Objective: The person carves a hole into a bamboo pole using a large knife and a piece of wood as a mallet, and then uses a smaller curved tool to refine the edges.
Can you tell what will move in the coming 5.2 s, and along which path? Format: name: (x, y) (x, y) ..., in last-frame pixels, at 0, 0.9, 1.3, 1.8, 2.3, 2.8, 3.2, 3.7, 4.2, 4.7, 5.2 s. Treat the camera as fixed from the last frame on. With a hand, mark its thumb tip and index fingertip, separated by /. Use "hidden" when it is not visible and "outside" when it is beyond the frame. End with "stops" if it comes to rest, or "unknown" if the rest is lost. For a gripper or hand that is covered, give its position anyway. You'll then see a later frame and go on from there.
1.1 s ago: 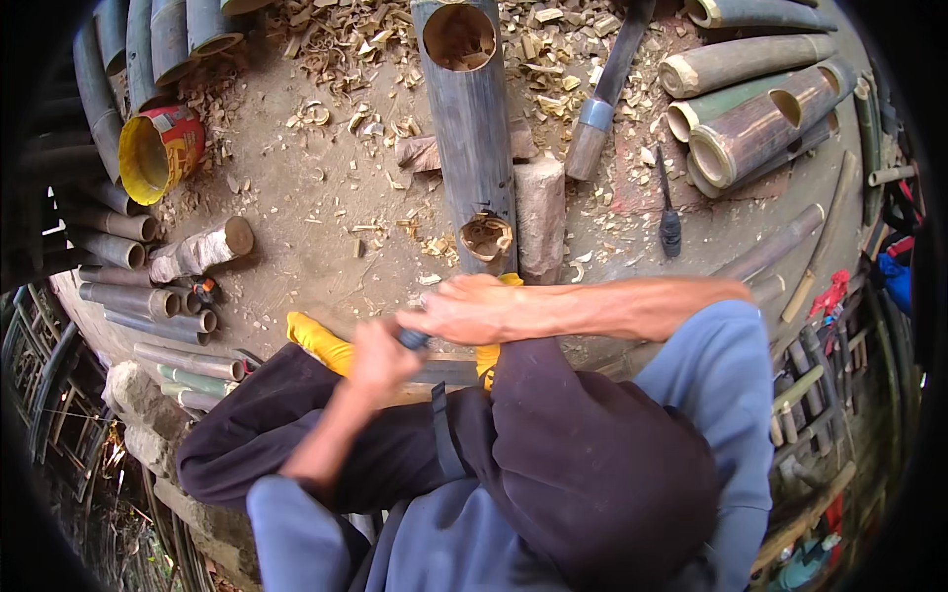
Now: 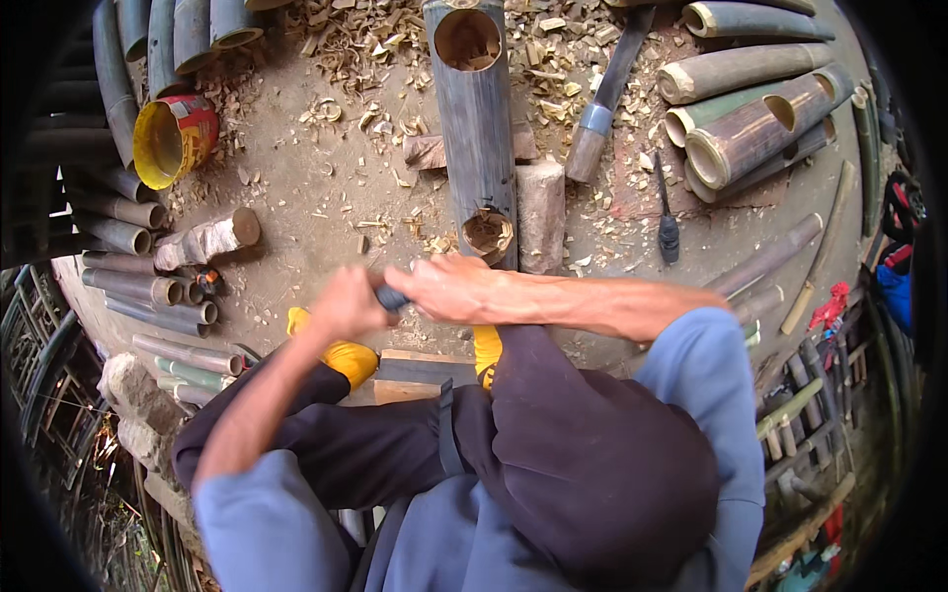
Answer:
curved carving knife with black wrapped handle: (397, 293) (454, 184) (548, 232) (549, 269) (550, 234) (547, 284) (501, 294) (540, 249) (555, 267) (609, 212) (618, 213)
left hand: (399, 318)/(390, 294) (406, 170)/(405, 158) (520, 366)/(502, 283) (546, 243)/(560, 259) (522, 223)/(547, 200) (541, 261)/(558, 268) (500, 262)/(509, 276) (543, 225)/(563, 226) (532, 256)/(553, 259) (432, 214)/(429, 196) (452, 176)/(449, 159)
right hand: (422, 293)/(409, 272) (439, 202)/(449, 169) (513, 298)/(522, 233) (571, 305)/(562, 249) (584, 221)/(547, 207) (577, 309)/(543, 264) (494, 324)/(499, 266) (573, 259)/(561, 221) (565, 255)/(566, 236) (590, 229)/(613, 223) (638, 205)/(671, 191)

